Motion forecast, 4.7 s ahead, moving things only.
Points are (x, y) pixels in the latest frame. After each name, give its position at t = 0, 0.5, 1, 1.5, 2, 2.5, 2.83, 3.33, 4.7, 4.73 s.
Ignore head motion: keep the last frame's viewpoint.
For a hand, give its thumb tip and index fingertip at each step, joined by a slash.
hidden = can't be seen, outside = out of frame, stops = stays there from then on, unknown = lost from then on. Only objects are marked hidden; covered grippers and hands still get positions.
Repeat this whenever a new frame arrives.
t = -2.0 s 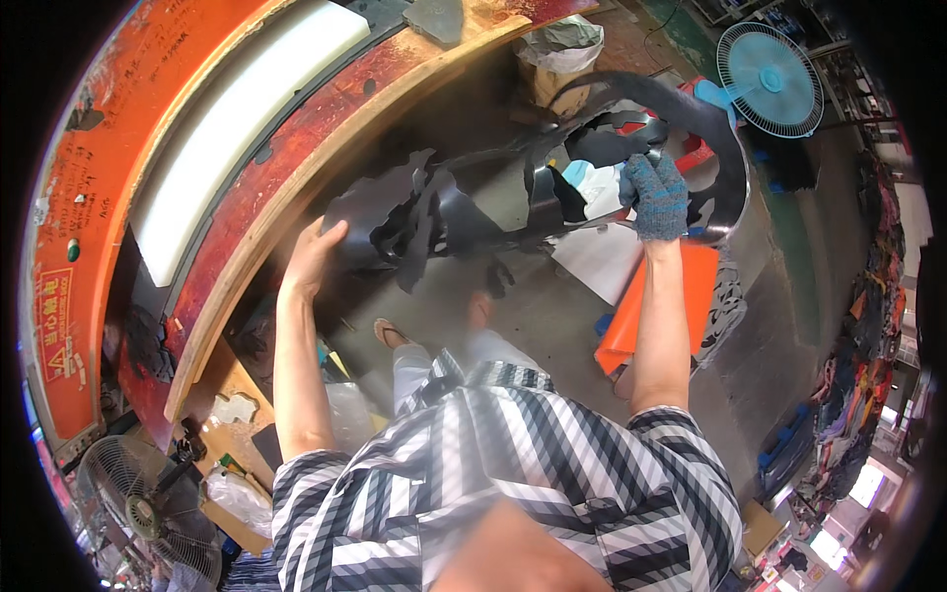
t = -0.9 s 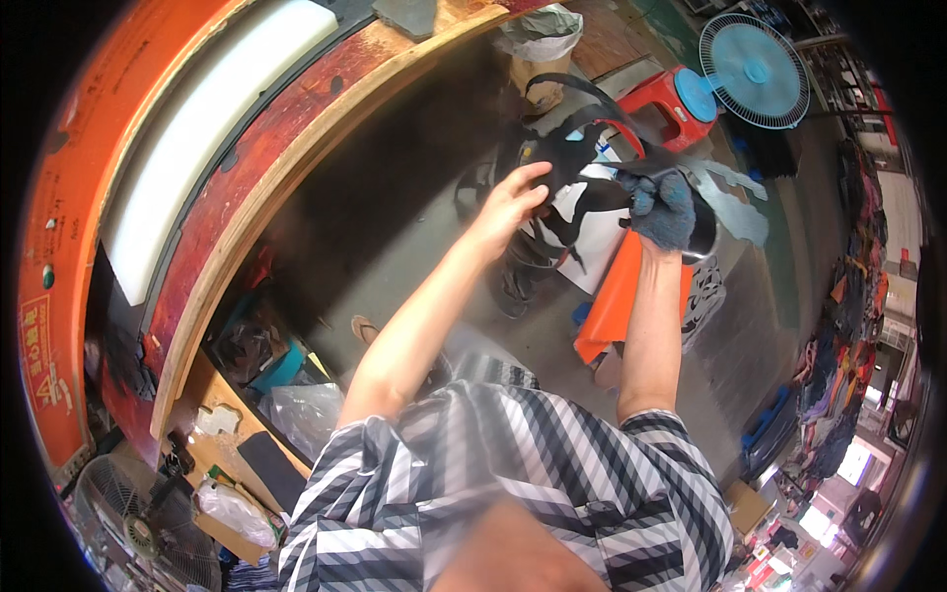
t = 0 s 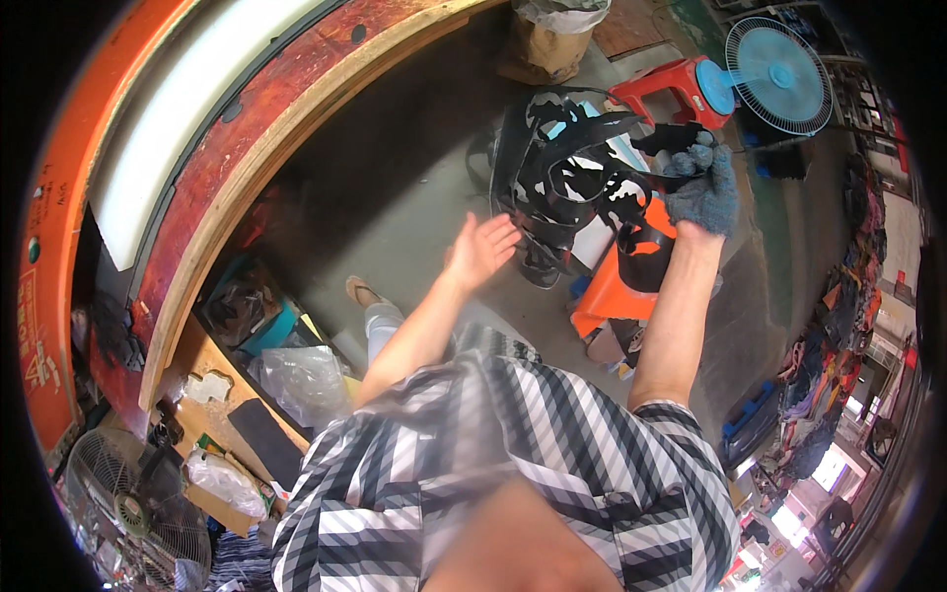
black rubber scrap sheet with cut-out holes: (577, 181) (587, 176) (520, 114) (468, 139) (468, 156) (552, 118) (600, 151) (572, 233) (650, 339) (648, 330)
left hand: (477, 207)/(511, 216) (489, 134)/(494, 137) (531, 106)/(528, 94) (505, 195)/(505, 174) (510, 240)/(514, 201) (480, 209)/(469, 175) (561, 162)/(563, 139) (650, 182)/(668, 177) (748, 340)/(756, 337) (754, 333)/(762, 330)
right hand: (718, 154)/(701, 138) (694, 154)/(683, 146) (637, 159)/(632, 155) (523, 130)/(499, 160) (544, 125)/(539, 119) (662, 141)/(662, 129) (702, 190)/(708, 179) (691, 292)/(697, 296) (706, 451)/(715, 438) (701, 457)/(710, 444)

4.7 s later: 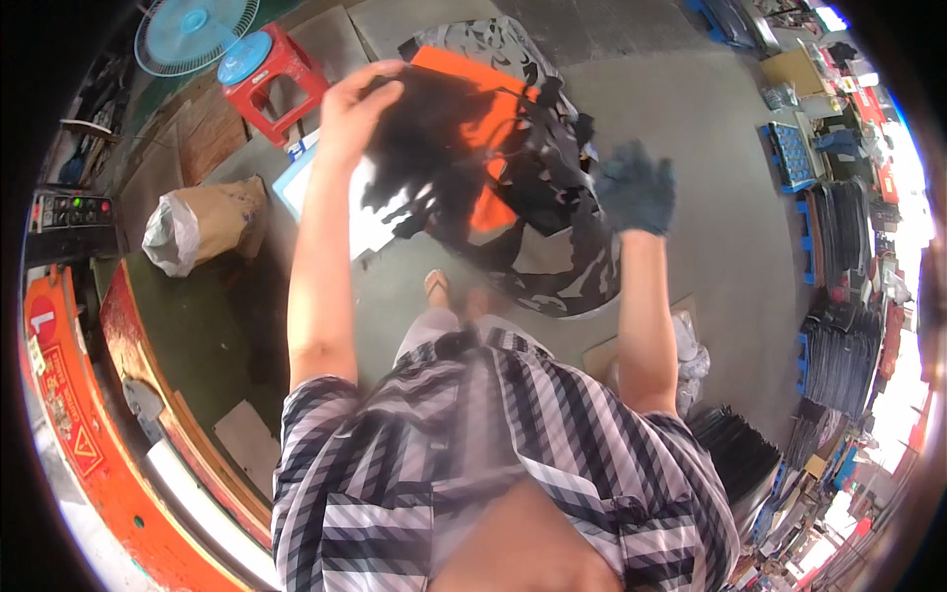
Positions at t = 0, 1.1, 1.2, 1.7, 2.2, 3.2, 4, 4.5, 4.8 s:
black rubber scrap sheet with cut-out holes: (488, 170) (350, 183) stops
left hand: (398, 90)/(402, 67) (523, 201)/(519, 205) (523, 193)/(519, 197) (609, 23)/(605, 25) (552, 50)/(550, 51) outside outside outside outside
right hand: (662, 164)/(637, 150) (740, 185)/(735, 185) (729, 142)/(723, 142) (708, 139)/(709, 145) outside outside outside outside outside

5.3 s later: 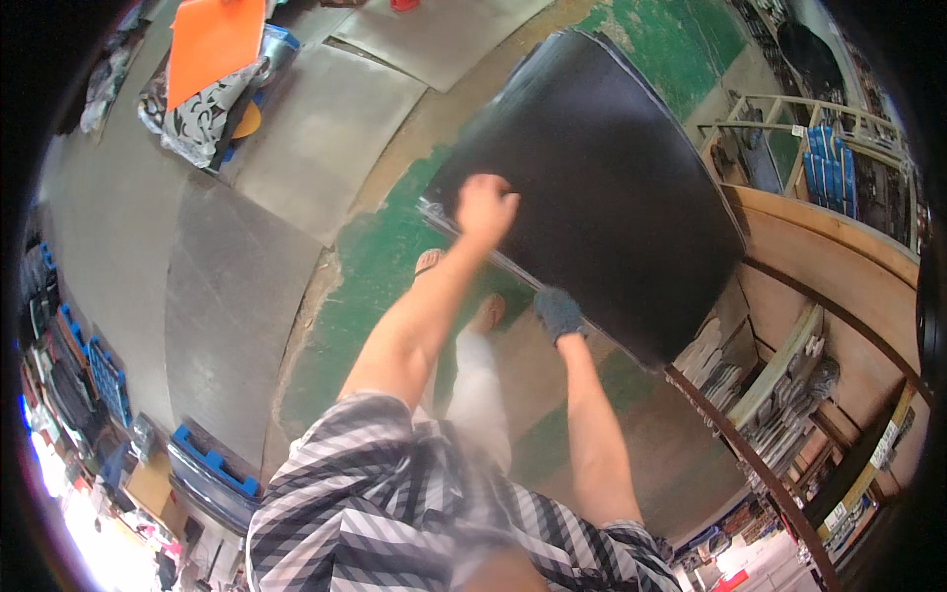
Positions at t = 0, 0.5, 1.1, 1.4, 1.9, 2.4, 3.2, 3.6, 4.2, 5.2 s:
large glossy black rubber sheet: (592, 192) (595, 192) (639, 215) (681, 245) (731, 313) (711, 452) (145, 275) hidden hidden hidden
left hand: (512, 200)/(499, 190) (495, 224)/(472, 198) (597, 238)/(576, 244) (654, 286)/(628, 289) (681, 414)/(660, 406) (538, 551)/(524, 520) (97, 356)/(98, 346) (127, 349)/(128, 347) unknown
right hand: (534, 300)/(537, 303) (530, 348)/(533, 355) (541, 275)/(551, 257) (596, 304)/(602, 295) (644, 412)/(655, 404) (536, 529)/(555, 523) (113, 273)/(129, 243) unknown

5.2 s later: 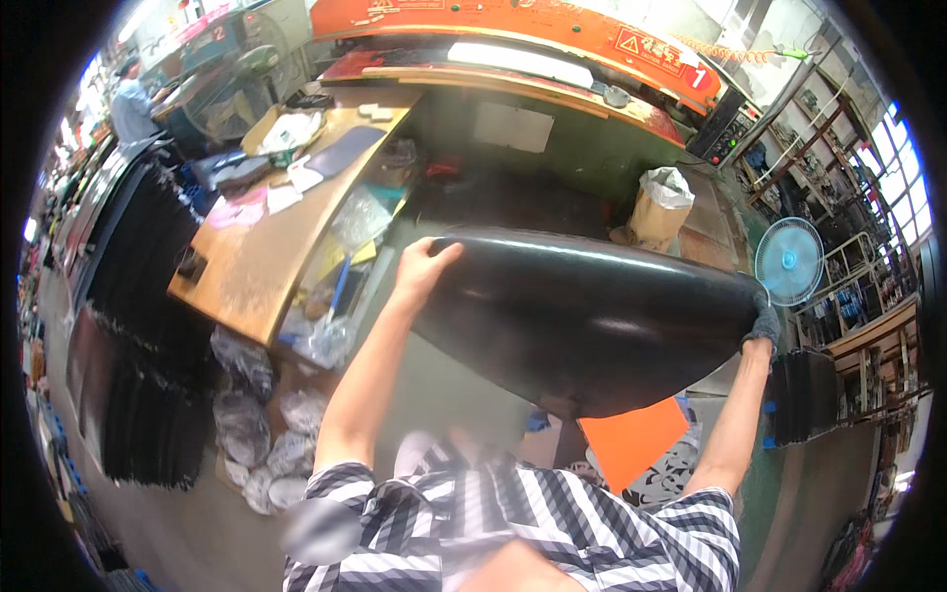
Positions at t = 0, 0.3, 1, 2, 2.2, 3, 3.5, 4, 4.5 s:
large glossy black rubber sheet: (584, 314) (531, 186) (514, 94) (513, 92) (510, 116) (517, 88) (528, 70) (528, 59) (531, 67)
left hand: (459, 244)/(456, 242) (412, 121)/(412, 123) (447, 65)/(443, 67) (442, 62)/(431, 60) (416, 94)/(407, 94) (449, 48)/(435, 53) (500, 98)/(500, 80) (508, 74)/(508, 70) (520, 71)/(522, 66)
right hand: (757, 288)/(756, 283) (708, 170)/(702, 168) (617, 88)/(615, 94) (575, 137)/(575, 145) (578, 133)/(578, 144) (600, 67)/(603, 70) (615, 107)/(639, 112) (626, 107)/(638, 107) (637, 98)/(637, 104)

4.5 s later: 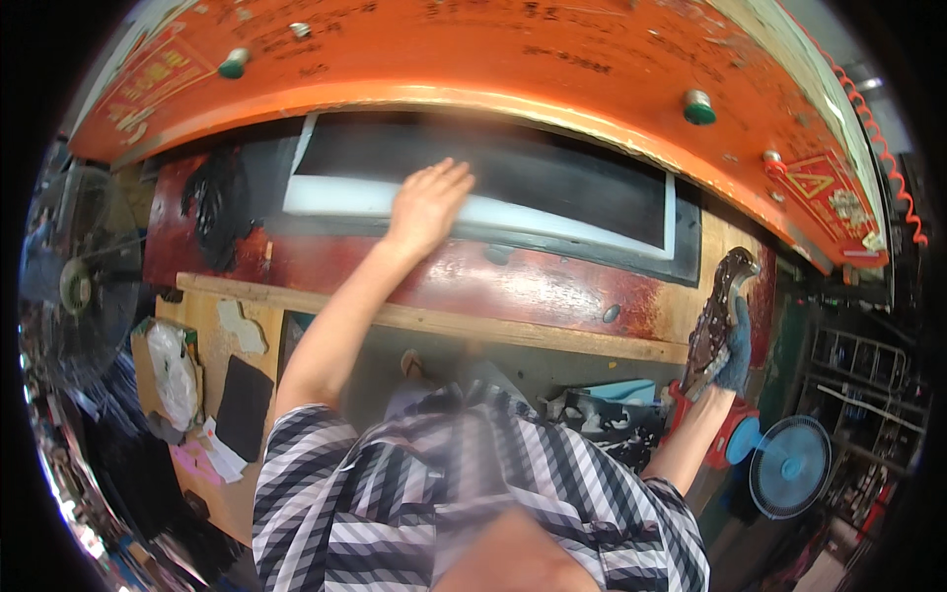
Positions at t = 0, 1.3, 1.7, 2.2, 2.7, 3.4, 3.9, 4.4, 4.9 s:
large glossy black rubber sheet: (496, 170) (446, 187) (473, 176) (473, 176) (473, 176) (473, 176) (473, 176) (473, 176) (489, 215)
curved metal cutting die: (716, 318) (468, 262) (405, 174) (394, 141) (394, 141) (394, 141) (394, 141) (385, 167) (397, 182)
red sliding press table with wooden handle and white cutting board: (459, 278) (459, 278) (299, 280) (328, 241) (399, 153) (431, 154) (382, 219) (335, 301) (339, 313)
left hand: (462, 199)/(467, 179) (364, 240)/(354, 205) (355, 305)/(354, 293) (365, 259)/(366, 258) (388, 191)/(380, 162) (389, 189)/(381, 161) (367, 254)/(360, 239) (358, 319)/(351, 326) (370, 265)/(382, 264)
right hand: (727, 313)/(724, 293) (446, 292)/(473, 238) (374, 155)/(413, 119) (518, 196)/(527, 194) (647, 162)/(642, 164) (539, 212)/(560, 186) (533, 251)/(546, 249) (334, 206)/(385, 139) (352, 219)/(401, 169)

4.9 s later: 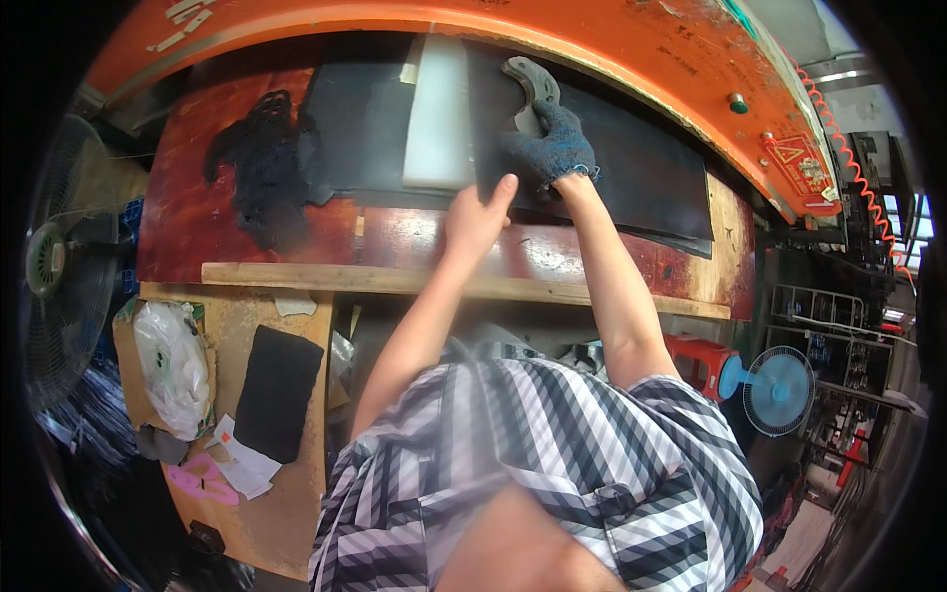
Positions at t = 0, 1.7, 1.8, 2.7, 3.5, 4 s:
large glossy black rubber sheet: (599, 155) (564, 134) stops
curved metal cutting die: (536, 115) (580, 123) (580, 124) hidden hidden (583, 97)
red sliding press table with wooden handle and white cutting board: (451, 240) (452, 240) (452, 239) (528, 117) (533, 111) (493, 169)
left hand: (510, 184)/(499, 192) (497, 265)/(497, 260) (497, 264)/(497, 259) (514, 126)/(508, 123) (515, 129)/(509, 113) (505, 199)/(497, 195)
right hand: (504, 137)/(538, 106) (561, 118)/(583, 98) (568, 114)/(584, 98) (698, 123)/(693, 118) (600, 162)/(612, 144) (611, 191)/(611, 194)

